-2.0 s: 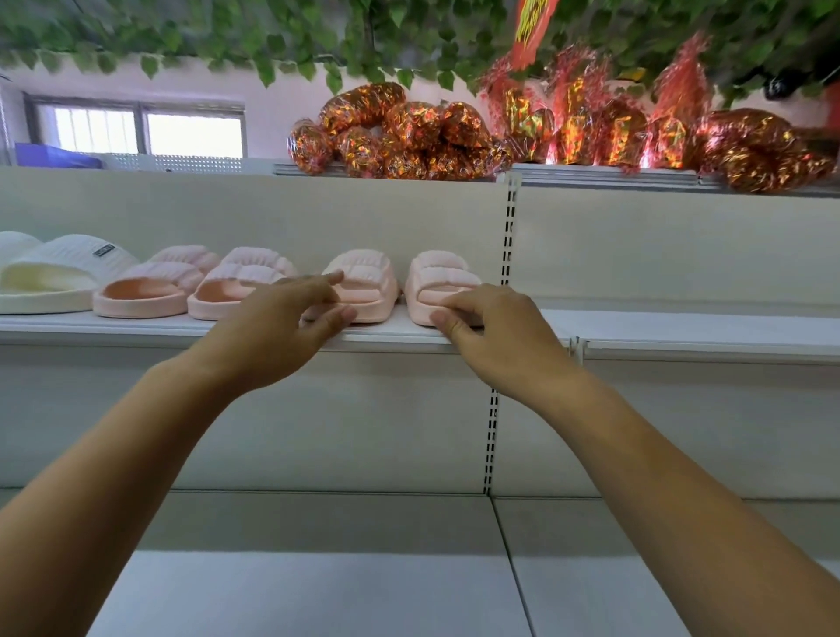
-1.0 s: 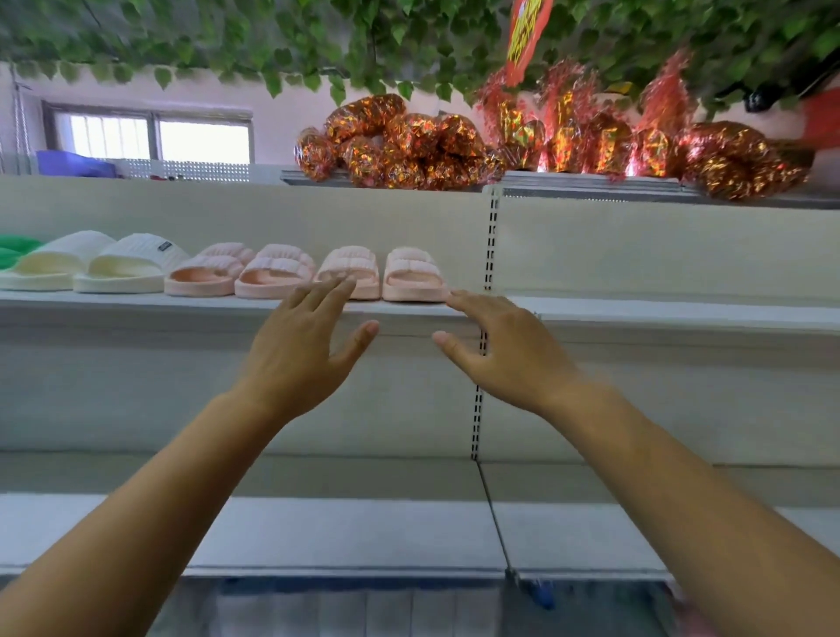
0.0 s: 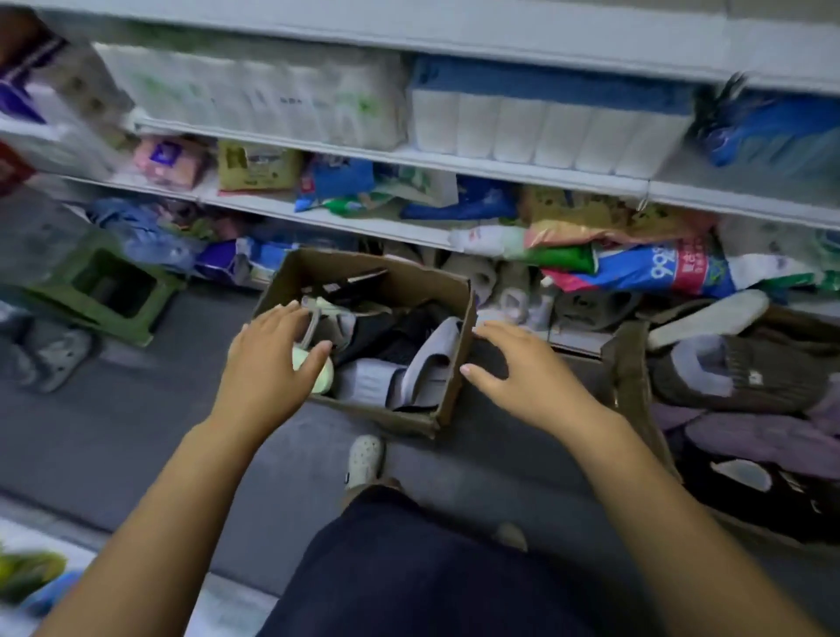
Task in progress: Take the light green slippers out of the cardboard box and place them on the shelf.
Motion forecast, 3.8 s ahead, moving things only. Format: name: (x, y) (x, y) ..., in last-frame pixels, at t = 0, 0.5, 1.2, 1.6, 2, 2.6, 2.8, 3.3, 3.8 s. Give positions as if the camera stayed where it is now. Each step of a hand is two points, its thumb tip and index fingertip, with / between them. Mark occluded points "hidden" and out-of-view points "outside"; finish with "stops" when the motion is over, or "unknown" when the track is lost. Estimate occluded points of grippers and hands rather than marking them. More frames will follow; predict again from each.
light green slipper: (312, 368) (312, 368) (308, 378) (293, 358) (276, 337) (280, 355) (271, 337) (258, 325) (248, 330)
light green slipper: hidden (338, 302) (338, 302) (338, 302) (338, 302) (338, 302) (338, 302) (331, 296) (320, 258)
black slipper with Super lettering: (348, 285) (348, 285) (348, 285) (348, 285) (357, 293) (446, 379) (444, 382) (471, 407) (471, 407)
left hand: (327, 346)/(308, 317) (238, 354)/(228, 354) (256, 360)/(256, 370) (262, 327)/(266, 336) (264, 302)/(268, 319) (265, 323)/(269, 334) (256, 306)/(262, 316) (244, 290)/(247, 317) (225, 298)/(228, 303)
right hand: (462, 363)/(472, 323) (324, 351)/(342, 341) (322, 363)/(328, 371) (339, 319)/(336, 322) (349, 257)/(361, 280) (425, 351)/(432, 357) (418, 340)/(449, 351) (328, 282)/(349, 293) (322, 262)/(323, 261)

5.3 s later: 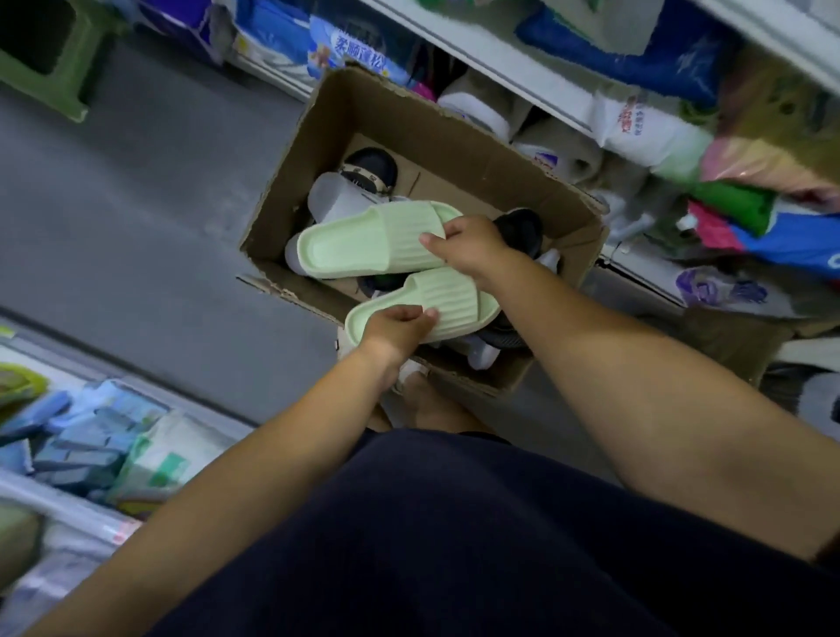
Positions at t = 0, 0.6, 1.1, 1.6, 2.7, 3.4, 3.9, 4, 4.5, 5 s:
light green slipper: (423, 309) (384, 315) (373, 316) (381, 344) hidden hidden hidden hidden hidden hidden
light green slipper: (381, 239) (498, 305) (453, 347) (508, 387) hidden hidden hidden hidden hidden hidden
left hand: (434, 309)/(426, 315) (375, 327)/(380, 326) (401, 386)/(368, 356) (384, 400)/(377, 385) unknown
right hand: (418, 234)/(443, 243) (501, 343)/(497, 353) (460, 388)/(457, 390) (514, 422)/(510, 421) unknown

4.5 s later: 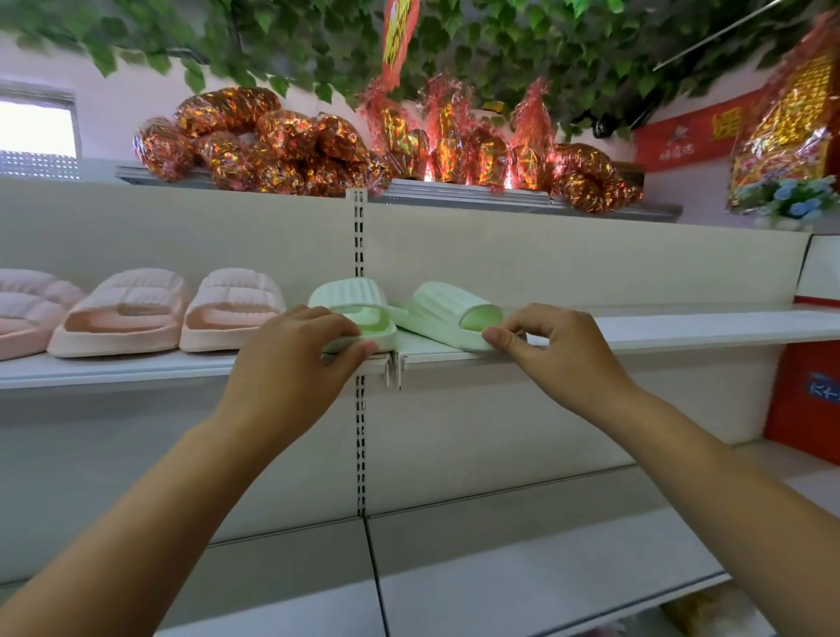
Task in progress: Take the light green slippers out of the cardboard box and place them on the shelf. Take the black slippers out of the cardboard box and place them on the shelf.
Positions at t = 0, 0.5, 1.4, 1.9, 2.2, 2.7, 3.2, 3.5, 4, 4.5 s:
light green slipper: (450, 317) (407, 308) (425, 315) stops
left hand: (371, 342)/(356, 343) (365, 329)/(335, 355) (392, 549)/(340, 458) unknown
right hand: (486, 332)/(493, 342) (402, 337)/(405, 331) (486, 503)/(475, 416) unknown

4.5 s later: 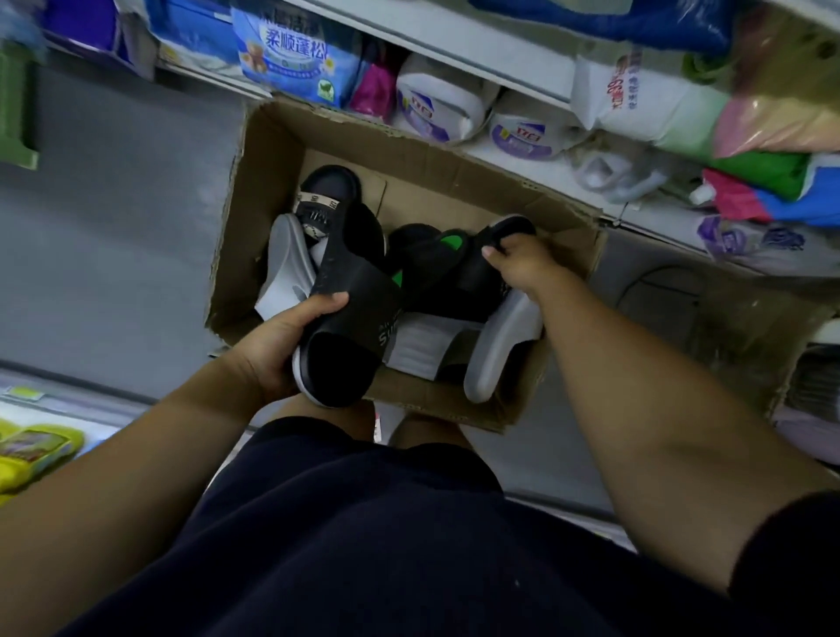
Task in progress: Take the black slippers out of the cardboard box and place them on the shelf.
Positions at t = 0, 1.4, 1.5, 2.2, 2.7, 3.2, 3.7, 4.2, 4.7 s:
black slipper with Super lettering: (349, 309) (431, 381) (452, 390) (632, 516) (743, 545) outside hidden hidden hidden
black slipper with Super lettering: (483, 267) (512, 449) (520, 458) (481, 398) (558, 486) hidden hidden hidden hidden
left hand: (352, 300)/(364, 311) (417, 419)/(425, 376) (432, 423)/(442, 385) (502, 447)/(495, 457) (544, 496)/(548, 504) outside unknown
right hand: (481, 245)/(496, 248) (495, 458)/(494, 427) (487, 474)/(507, 433) (627, 574)/(647, 550) (750, 596)/(763, 559) outside unknown

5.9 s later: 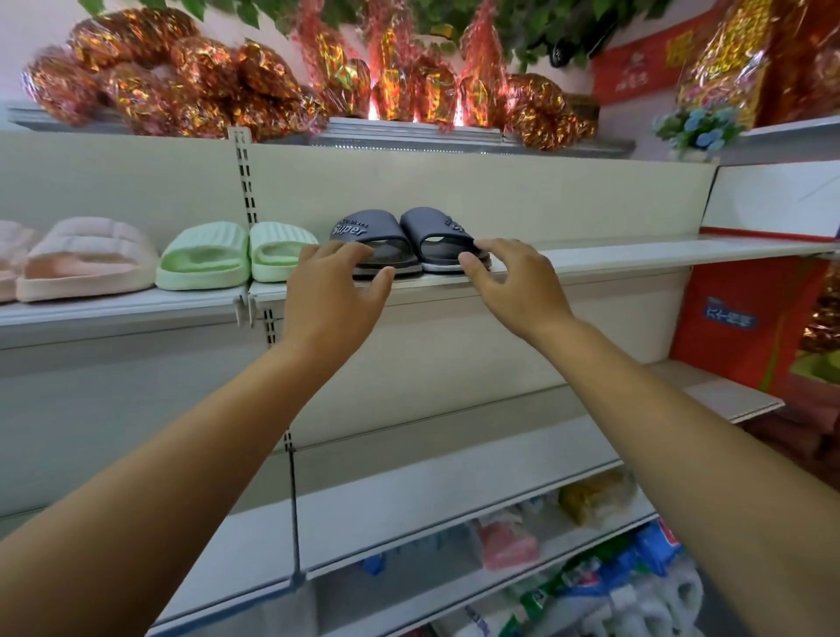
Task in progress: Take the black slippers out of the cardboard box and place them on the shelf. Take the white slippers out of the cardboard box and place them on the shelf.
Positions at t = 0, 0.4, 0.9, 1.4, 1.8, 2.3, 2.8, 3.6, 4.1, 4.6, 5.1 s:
black slipper with Super lettering: (444, 239) (459, 277) hidden hidden hidden hidden hidden hidden hidden hidden hidden
black slipper with Super lettering: (374, 242) (379, 289) hidden hidden hidden hidden hidden hidden hidden hidden hidden
left hand: (391, 267)/(371, 252) (358, 495)/(326, 438) outside unknown
right hand: (465, 259)/(474, 249) (435, 470)/(441, 416) outside unknown

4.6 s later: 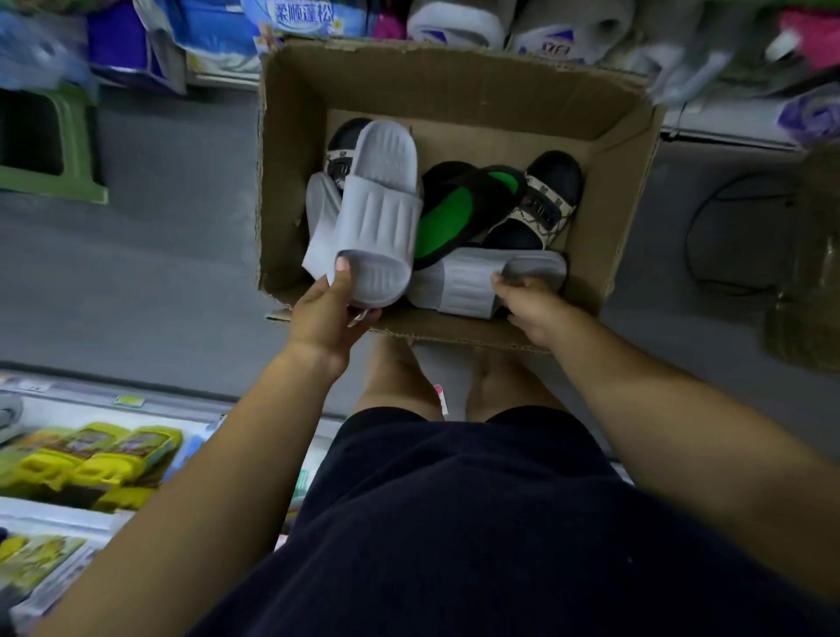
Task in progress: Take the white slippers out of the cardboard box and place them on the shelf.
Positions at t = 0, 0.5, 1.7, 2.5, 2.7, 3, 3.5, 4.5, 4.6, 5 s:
white ribbed slipper: (377, 214) (362, 197) (423, 280) (668, 420) outside outside hidden hidden hidden hidden
white ribbed slipper: (483, 281) (518, 280) (505, 341) (822, 545) outside outside hidden hidden hidden hidden
left hand: (345, 260)/(359, 266) (319, 244)/(339, 265) (384, 335)/(363, 345) (567, 524)/(565, 494) outside outside unknown
right hand: (487, 273)/(498, 281) (538, 273)/(529, 257) (469, 420)/(492, 403) (729, 609)/(770, 580) outside outside unknown

